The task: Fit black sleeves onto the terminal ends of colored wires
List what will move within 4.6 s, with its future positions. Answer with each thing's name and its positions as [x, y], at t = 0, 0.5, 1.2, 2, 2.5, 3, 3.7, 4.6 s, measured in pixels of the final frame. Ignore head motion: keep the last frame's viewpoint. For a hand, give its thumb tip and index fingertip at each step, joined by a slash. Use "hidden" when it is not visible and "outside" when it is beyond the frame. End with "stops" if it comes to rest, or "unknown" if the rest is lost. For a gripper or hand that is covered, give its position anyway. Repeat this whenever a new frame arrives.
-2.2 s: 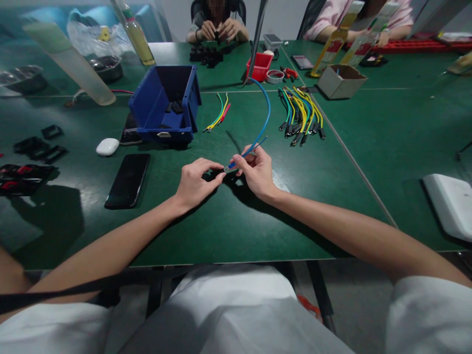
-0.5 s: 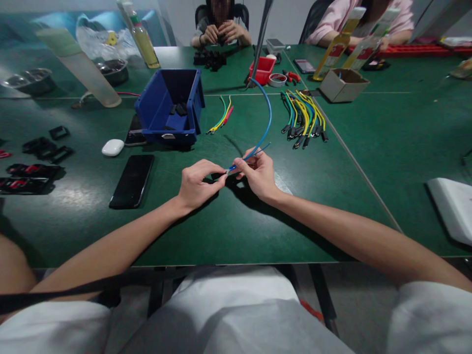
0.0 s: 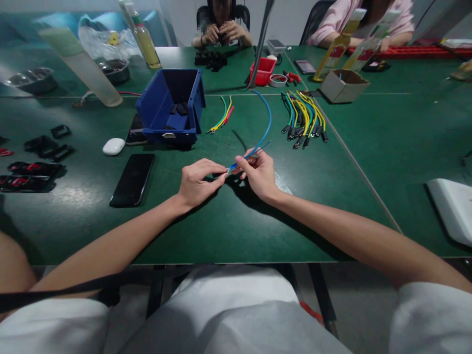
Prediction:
blue wire: [268, 126] [269, 125] [273, 123] [271, 121] [269, 122] [269, 122] [267, 120] [285, 120]

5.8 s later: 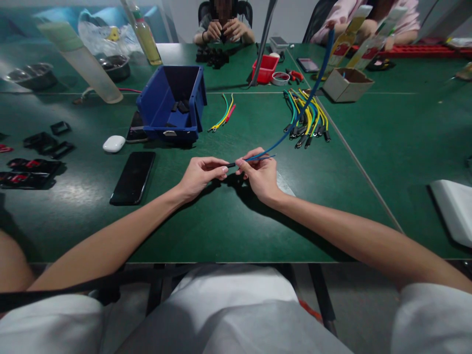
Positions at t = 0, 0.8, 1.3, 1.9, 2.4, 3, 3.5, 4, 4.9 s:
blue wire: [296, 118] [293, 117] [296, 119] [301, 124] [304, 133] [306, 143] [303, 154] [310, 139] [277, 122]

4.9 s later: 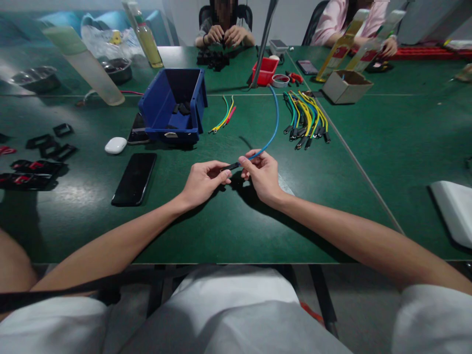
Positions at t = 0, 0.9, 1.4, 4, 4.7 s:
blue wire: [277, 124] [269, 119] [270, 116] [319, 89] [324, 93]
black sleeve: [234, 166] [232, 169] [233, 167] [283, 140] [292, 138]
left hand: [234, 174]/[233, 170] [235, 178]/[235, 171] [228, 174]/[231, 167] [188, 127]/[190, 122] [189, 124]/[186, 121]
right hand: [239, 157]/[246, 157] [234, 163]/[242, 151] [236, 162]/[243, 147] [285, 133]/[298, 111] [294, 130]/[301, 117]

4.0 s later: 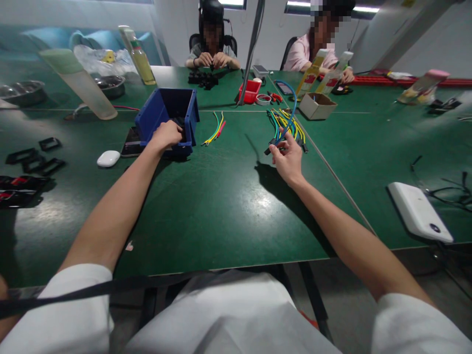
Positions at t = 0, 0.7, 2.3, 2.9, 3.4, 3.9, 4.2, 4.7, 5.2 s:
blue wire: [294, 110] [298, 113] [297, 128] [298, 128] [298, 129] [298, 128] hidden hidden hidden
left hand: [182, 140]/[183, 136] [182, 138]/[180, 135] [193, 137]/[176, 132] [188, 133]/[175, 132] [188, 133]/[176, 133] [181, 134]/[183, 134] [180, 133]/[183, 128] [180, 135]/[183, 129] [179, 138]/[182, 131]
right hand: [269, 146]/[279, 127] [277, 142]/[282, 131] [286, 144]/[293, 139] [287, 145]/[293, 139] [286, 146]/[294, 141] [289, 142]/[294, 141] [295, 137]/[294, 140] [271, 147]/[271, 148] [256, 152]/[256, 153]

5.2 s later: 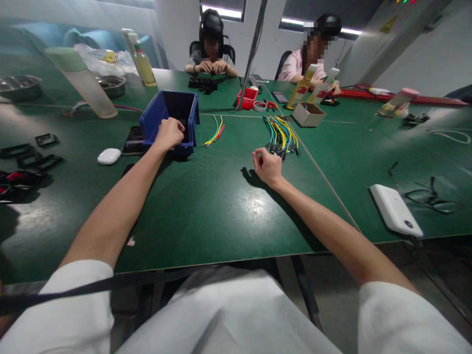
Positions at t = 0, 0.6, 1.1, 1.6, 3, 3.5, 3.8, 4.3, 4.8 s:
red wire: [221, 132] [221, 132] [221, 132] [221, 132] [226, 130] [225, 132] [225, 133] [228, 133] [232, 129]
right hand: [254, 154]/[254, 155] [228, 149]/[232, 152] [221, 140]/[229, 147] [219, 141]/[228, 141] [220, 142]/[223, 137] [225, 139]/[228, 144] [224, 138]/[231, 137] [231, 139]/[233, 140] [232, 134]/[235, 135]

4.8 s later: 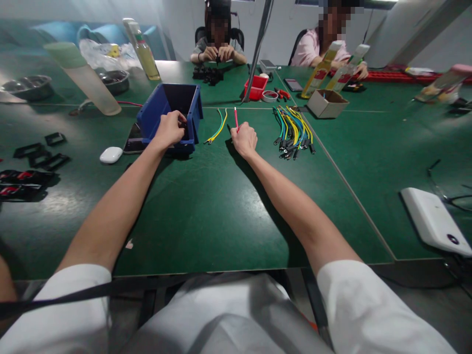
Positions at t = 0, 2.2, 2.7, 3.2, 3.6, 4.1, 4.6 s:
red wire: [237, 123] [242, 155] [245, 152] [244, 152] [245, 151] [250, 150] [249, 151]
black sleeve: hidden hidden hidden hidden [178, 119] [185, 130] [204, 159]
right hand: [237, 129]/[240, 130] [230, 164]/[232, 165] [232, 161]/[234, 160] [231, 161]/[232, 162] [231, 161]/[232, 162] [236, 155]/[238, 155] [235, 155]/[238, 156]

